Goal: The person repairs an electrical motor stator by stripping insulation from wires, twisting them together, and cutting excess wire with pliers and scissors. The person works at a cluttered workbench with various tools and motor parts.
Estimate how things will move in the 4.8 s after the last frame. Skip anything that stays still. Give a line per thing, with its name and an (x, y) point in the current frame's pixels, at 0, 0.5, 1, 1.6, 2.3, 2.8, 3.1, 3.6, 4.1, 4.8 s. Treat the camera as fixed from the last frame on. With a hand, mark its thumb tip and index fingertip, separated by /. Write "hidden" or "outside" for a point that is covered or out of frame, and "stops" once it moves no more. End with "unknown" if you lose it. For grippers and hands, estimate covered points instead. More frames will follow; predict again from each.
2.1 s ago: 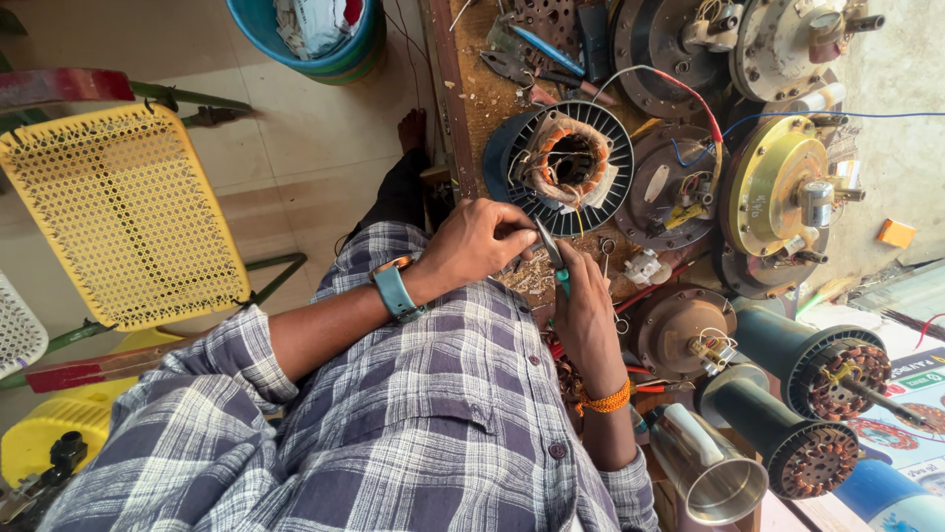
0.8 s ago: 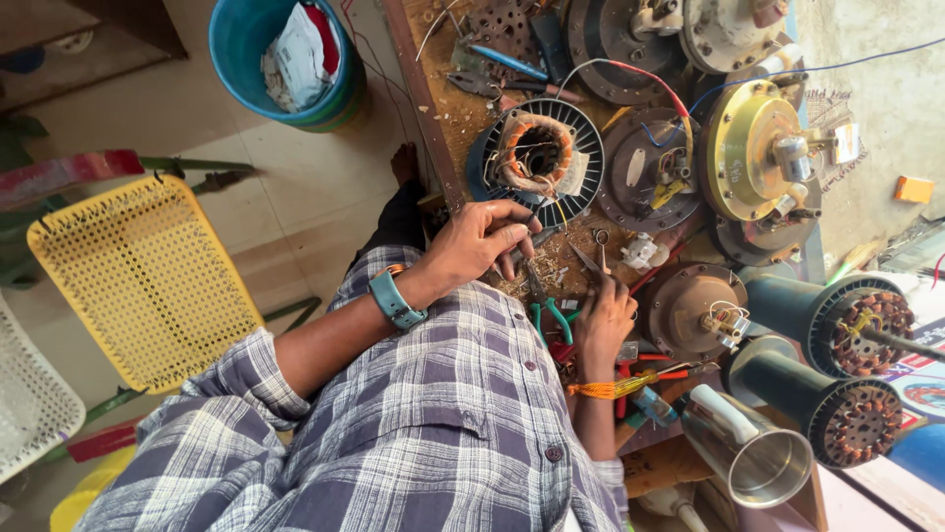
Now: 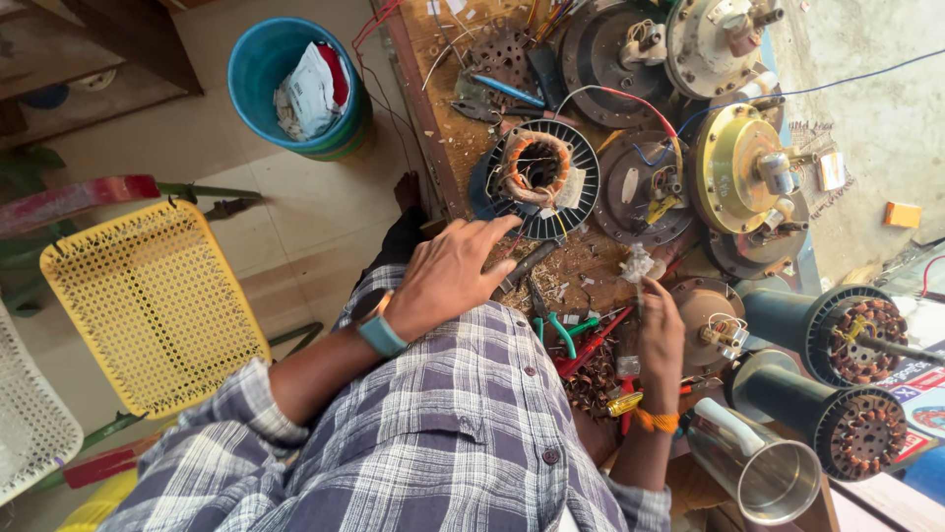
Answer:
steel scissors: (639, 290) (572, 346) (636, 328) (548, 393) (632, 404) (592, 409) (569, 347) (559, 270) (615, 322) (660, 312)
thin stator lead wires: (540, 238) (546, 259) (554, 283) hidden hidden hidden hidden hidden (539, 240) (539, 225)
left hand: (509, 266)/(510, 219) (526, 324)/(534, 298) (550, 293)/(559, 276) (642, 205)/(693, 214) (639, 142)/(615, 132) (620, 161)/(625, 154) (529, 337)/(628, 295) (521, 236)/(528, 242) (531, 229)/(536, 237) (533, 241)/(538, 198)
right hand: (641, 295)/(647, 275) (561, 337)/(540, 306) (613, 330)/(593, 312) (575, 306)/(577, 309) (626, 330)/(615, 344) (612, 307)/(602, 320) (557, 292)/(550, 273) (494, 301)/(499, 280) (519, 313)/(521, 298) (560, 304)/(555, 284)

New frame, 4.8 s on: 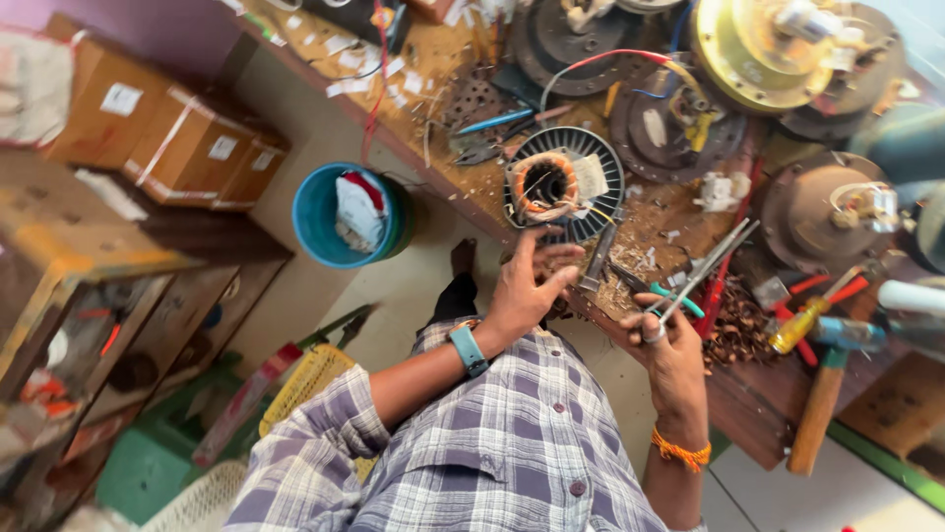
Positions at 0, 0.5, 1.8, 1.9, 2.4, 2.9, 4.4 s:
steel scissors: (697, 278) (714, 274) (561, 247) (559, 246) (563, 249) (560, 254) (559, 258)
thin stator lead wires: (566, 253) (563, 244) (559, 233) stops
left hand: (571, 269)/(560, 231) (559, 252)/(566, 245) (551, 249)/(570, 242) stops
right hand: (647, 316)/(641, 299) (661, 306)/(655, 289) (540, 312)/(583, 280) (537, 313)/(583, 281) (536, 320)/(581, 290) (527, 314)/(572, 290) (524, 317)/(568, 297)

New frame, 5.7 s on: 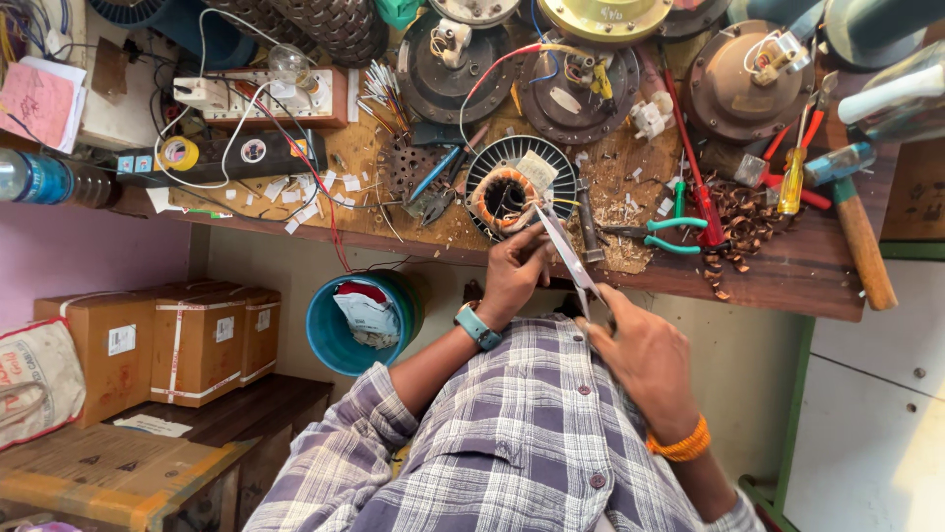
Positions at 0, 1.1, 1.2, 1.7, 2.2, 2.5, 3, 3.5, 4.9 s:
steel scissors: (571, 260) (557, 187) stops
thin stator lead wires: (545, 222) (552, 221) (556, 219) (533, 211) (517, 219) (519, 222) stops
left hand: (553, 246)/(558, 222) (549, 231)/(556, 224) (548, 231)/(553, 223) (528, 232)/(526, 221) (515, 228)/(519, 219) (518, 230)/(522, 221) (521, 237)/(514, 234) (522, 241)/(517, 236) (524, 239)/(527, 227)
right hand: (582, 325)/(601, 287) (630, 203)/(628, 192) (606, 209)/(596, 199) (544, 211)/(539, 207) (528, 227)/(523, 219) (533, 226)/(529, 225) (543, 233)/(541, 240) (535, 235)/(535, 217) (533, 233)/(529, 224)

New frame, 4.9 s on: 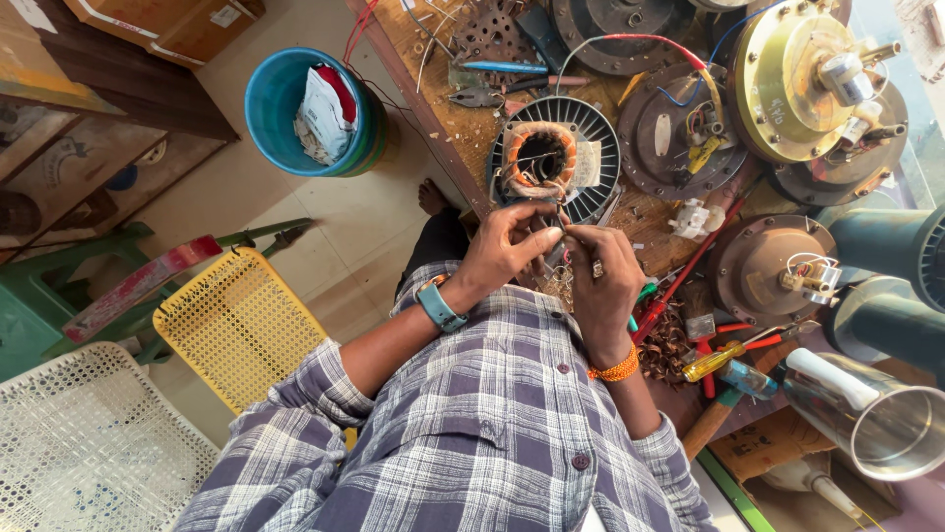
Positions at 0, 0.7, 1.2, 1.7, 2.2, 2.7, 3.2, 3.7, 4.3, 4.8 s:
left hand: (553, 234)/(561, 221) (546, 219)/(559, 221) (546, 223)/(556, 218) (549, 228)/(551, 233) (551, 230)/(557, 230) (549, 231)/(557, 228) (555, 231)/(559, 235) (554, 237)/(557, 237) (560, 254)/(554, 253) (560, 262)/(555, 257)
right hand: (567, 236)/(572, 227) (563, 236)/(569, 231) (561, 237)/(553, 243) (558, 240)/(560, 246) (561, 236)/(560, 245) (564, 248)/(558, 249) (565, 235)/(561, 246) (579, 217)/(566, 213) (573, 209)/(566, 209) (572, 231)/(567, 227)

